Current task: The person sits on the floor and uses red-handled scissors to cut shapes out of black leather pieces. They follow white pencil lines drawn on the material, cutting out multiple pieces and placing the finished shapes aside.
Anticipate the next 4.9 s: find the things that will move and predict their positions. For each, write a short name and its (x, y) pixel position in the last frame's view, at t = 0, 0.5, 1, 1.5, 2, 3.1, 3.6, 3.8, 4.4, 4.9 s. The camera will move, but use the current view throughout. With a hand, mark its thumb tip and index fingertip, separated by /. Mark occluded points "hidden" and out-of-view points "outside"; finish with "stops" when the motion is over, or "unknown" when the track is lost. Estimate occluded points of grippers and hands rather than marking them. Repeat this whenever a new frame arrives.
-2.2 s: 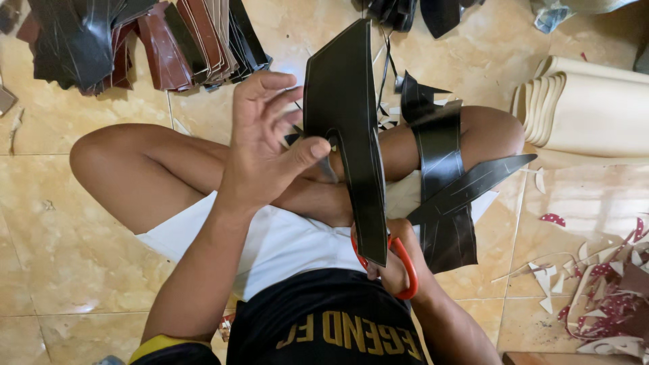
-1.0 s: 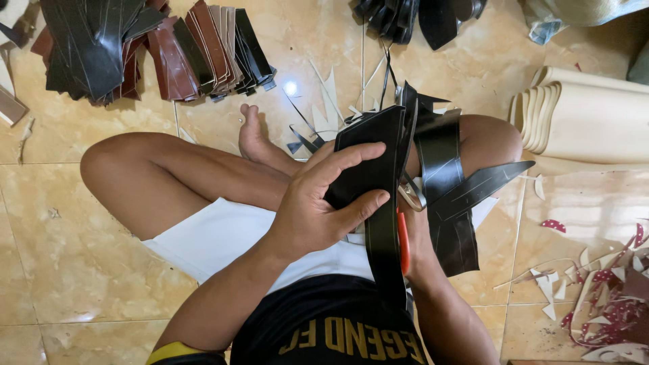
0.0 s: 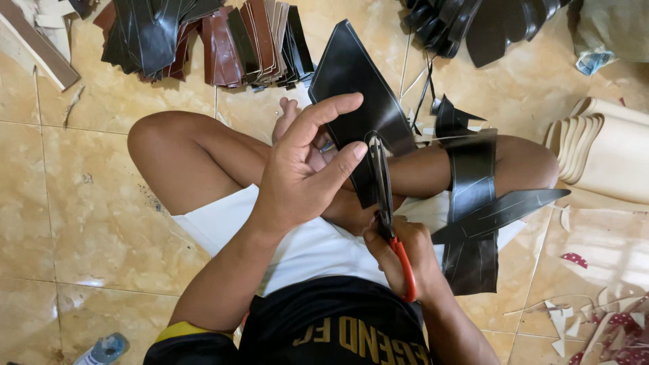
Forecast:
red-handled scissors: (388, 221) (392, 226) (405, 236) (411, 234) (409, 233) (577, 262) (450, 254) (438, 249) (411, 238) (400, 230)
notched black leather piece: (355, 96) (369, 103) (376, 118) (373, 120) (157, 34) hidden hidden hidden hidden hidden
narrow black leather strip: (497, 215) (497, 215) (497, 215) (497, 215) (497, 215) (540, 212) (412, 217) (388, 214) (342, 111) (383, 125)
left hand: (361, 154)/(354, 106) (372, 159)/(364, 110) (372, 168)/(381, 118) (365, 175)/(378, 123) (121, 12)/(102, 6) (544, 218)/(535, 197) (436, 224)/(439, 217) (405, 221)/(403, 222) (362, 151)/(314, 91) (386, 181)/(383, 124)
right hand: (370, 234)/(371, 239) (374, 231)/(373, 242) (387, 243)/(400, 255) (399, 240)/(412, 250) (390, 238)/(397, 235) (552, 247)/(559, 251) (437, 267)/(438, 250) (426, 260)/(433, 253) (397, 247)/(398, 246) (375, 234)/(385, 211)

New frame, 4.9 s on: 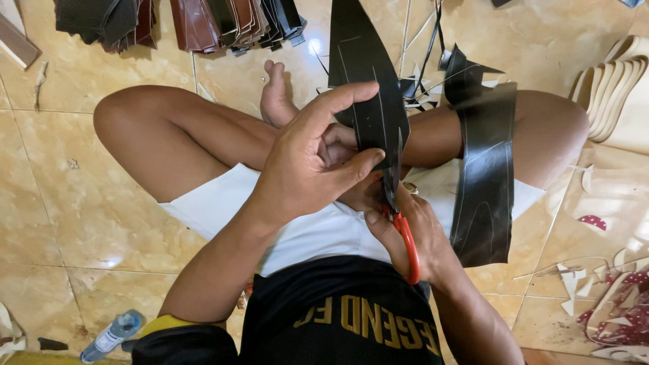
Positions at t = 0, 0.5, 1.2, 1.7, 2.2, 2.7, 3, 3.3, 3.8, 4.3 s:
red-handled scissors: (393, 208) (396, 206) (399, 199) (401, 205) (408, 208) (414, 205) (419, 201) (420, 189) (403, 201) (393, 194)
narrow black leather strip: (369, 91) (365, 89) (375, 98) (378, 100) (388, 131) (361, 159) (348, 173) (304, 87) (361, 89) (361, 78)
left hand: (374, 158)/(367, 91) (383, 154)/(374, 89) (379, 140)/(378, 89) (379, 139)/(378, 89) (388, 161)/(387, 109) (344, 185)/(372, 165) (348, 186)/(374, 154) (281, 81)/(273, 52) (355, 144)/(357, 102) (371, 140)/(366, 99)
right hand: (366, 214)/(378, 186) (375, 210)/(379, 218) (373, 191)/(379, 194) (375, 198)/(377, 198) (379, 198)/(383, 204) (391, 221)/(397, 214) (404, 212)/(419, 220) (400, 197)/(412, 207) (381, 209)/(383, 210) (368, 198)/(376, 180)

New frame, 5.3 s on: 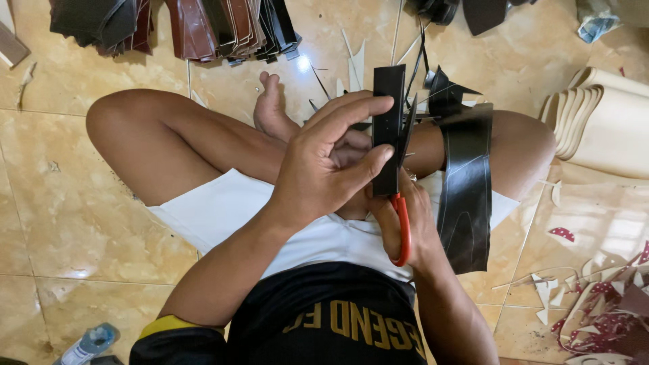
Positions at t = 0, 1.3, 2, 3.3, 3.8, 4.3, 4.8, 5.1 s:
red-handled scissors: (400, 201) (378, 207) (473, 224) hidden outside (487, 345) outside (605, 319)
narrow black leather strip: (387, 130) (108, 30) hidden hidden hidden hidden hidden hidden
large marked black leather piece: (467, 186) (467, 186) (470, 163) (608, 312) (577, 334) (446, 291) (550, 329) (524, 164)
bunch of leather scraps: (416, 96) (416, 96) (416, 96) (422, 98) (468, 90) outside outside hidden
left hand: (388, 153)/(387, 101) (102, 11)/outside (356, 189)/(383, 159) (390, 115)/(397, 101) (443, 118)/(466, 104) outside (620, 309)/(558, 318) (525, 187)/(536, 153)
right hand: (371, 197)/(376, 189) (364, 216)/(369, 237) (455, 216)/(465, 224) (602, 342)/(600, 322) outside (456, 351)/(460, 324) outside/(560, 352) (545, 316)/(557, 283)

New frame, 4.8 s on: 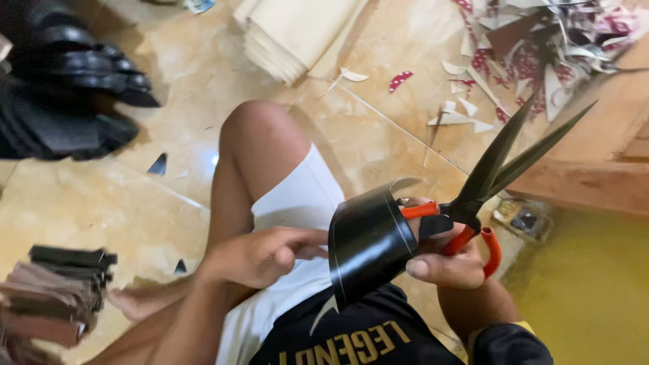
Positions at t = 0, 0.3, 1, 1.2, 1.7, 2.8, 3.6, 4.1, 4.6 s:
red-handled scissors: (464, 213) (375, 201) (326, 270) (303, 261) (287, 248) (290, 243) (194, 233) (260, 286) (233, 287)
large marked black leather piece: (370, 243) (159, 218) (197, 226) (190, 233) (184, 236) (91, 301) (80, 323) (3, 309) (10, 305)
left hand: (303, 251)/(363, 230) (161, 257)/(169, 194) (219, 232)/(210, 221) (218, 240)/(208, 230) (210, 245)/(202, 236) (170, 283)/(160, 268) (174, 317)/(153, 288) (100, 317)/outside (129, 324)/(33, 300)
right hand: (423, 273)/(398, 246) (348, 248)/(332, 210) (318, 289)/(330, 294) (298, 280)/(299, 274) (283, 268)/(288, 261) (285, 259)/(297, 264) (181, 272)/(173, 260) (249, 311)/(261, 297) (215, 321)/(230, 284)

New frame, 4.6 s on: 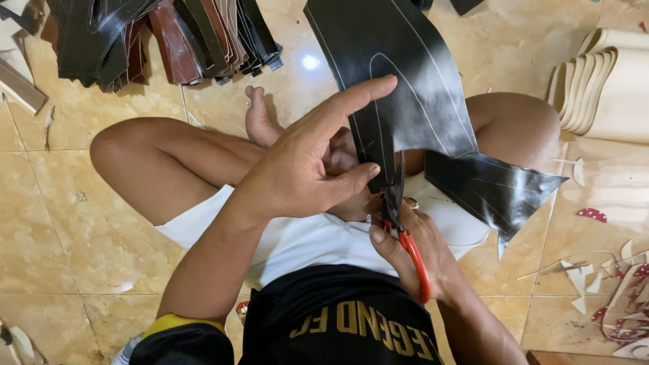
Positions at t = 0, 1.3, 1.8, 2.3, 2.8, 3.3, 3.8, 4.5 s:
red-handled scissors: (396, 221) (403, 220) (408, 230) (399, 215) (406, 259) (419, 257) (426, 263) (416, 281)
large marked black leather piece: (396, 81) (404, 91) (396, 107) (384, 144) (371, 216) (416, 169) (404, 152) (398, 176)
left hand: (372, 172)/(383, 89) (378, 171)/(388, 80) (382, 158)/(388, 84) (343, 138)/(316, 74) (344, 220)/(390, 152) (377, 215)/(392, 141) (384, 208)/(373, 132) (394, 192)/(384, 122)
right hand: (371, 229)/(378, 212) (376, 226)/(384, 223) (380, 230)/(384, 231) (390, 235)/(388, 245) (406, 282)/(408, 288) (418, 283)/(402, 282) (384, 248)/(385, 252) (395, 198)/(386, 179)

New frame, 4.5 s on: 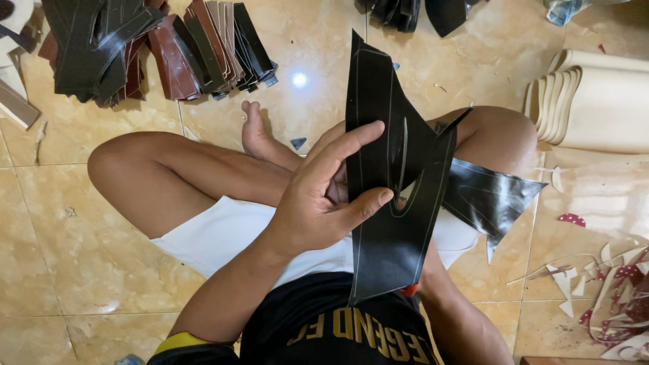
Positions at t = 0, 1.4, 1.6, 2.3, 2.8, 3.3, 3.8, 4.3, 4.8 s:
red-handled scissors: (410, 288) (409, 226) (406, 228) (402, 220) (383, 228) (390, 233) (398, 227) (397, 247) (394, 231)
large marked black leather piece: (390, 182) (358, 213) (358, 214) (285, 77) (334, 99) (344, 108) (357, 105) (340, 120) (349, 129)
left hand: (387, 198)/(375, 133) (366, 212)/(386, 178) (366, 214)/(384, 183) (297, 136)/(279, 114) (358, 182)/(350, 128) (363, 186)/(357, 126) (374, 183)/(365, 128) (341, 148)/(304, 64) (368, 178)/(363, 120)
right hand: (386, 208)/(376, 190) (393, 244)/(392, 219) (391, 245)/(393, 237) (383, 226)/(388, 234) (363, 238)/(366, 224) (369, 235)/(374, 248) (369, 220)/(379, 214) (368, 243)/(378, 264) (365, 227)/(371, 223)

